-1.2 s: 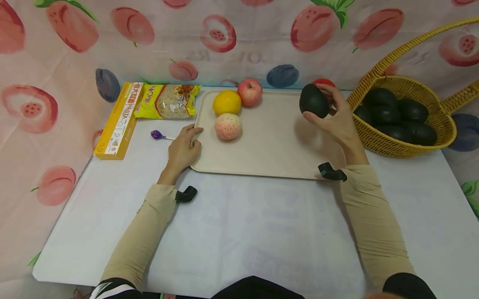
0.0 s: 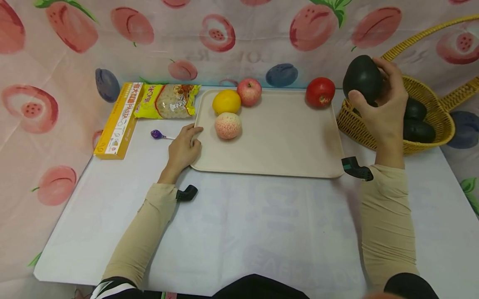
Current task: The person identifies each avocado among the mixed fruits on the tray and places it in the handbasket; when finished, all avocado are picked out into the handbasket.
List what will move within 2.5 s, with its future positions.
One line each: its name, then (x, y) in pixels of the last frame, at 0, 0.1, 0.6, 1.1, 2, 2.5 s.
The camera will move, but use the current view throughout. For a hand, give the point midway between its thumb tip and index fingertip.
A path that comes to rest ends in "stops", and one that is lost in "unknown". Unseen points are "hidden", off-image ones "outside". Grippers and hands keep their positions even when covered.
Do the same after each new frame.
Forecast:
dark green avocado: (363, 80) (369, 78) (399, 73) (405, 75) (381, 90) (380, 88)
right hand: (362, 77) (368, 74) (401, 71) (407, 72) (382, 87) (377, 84)

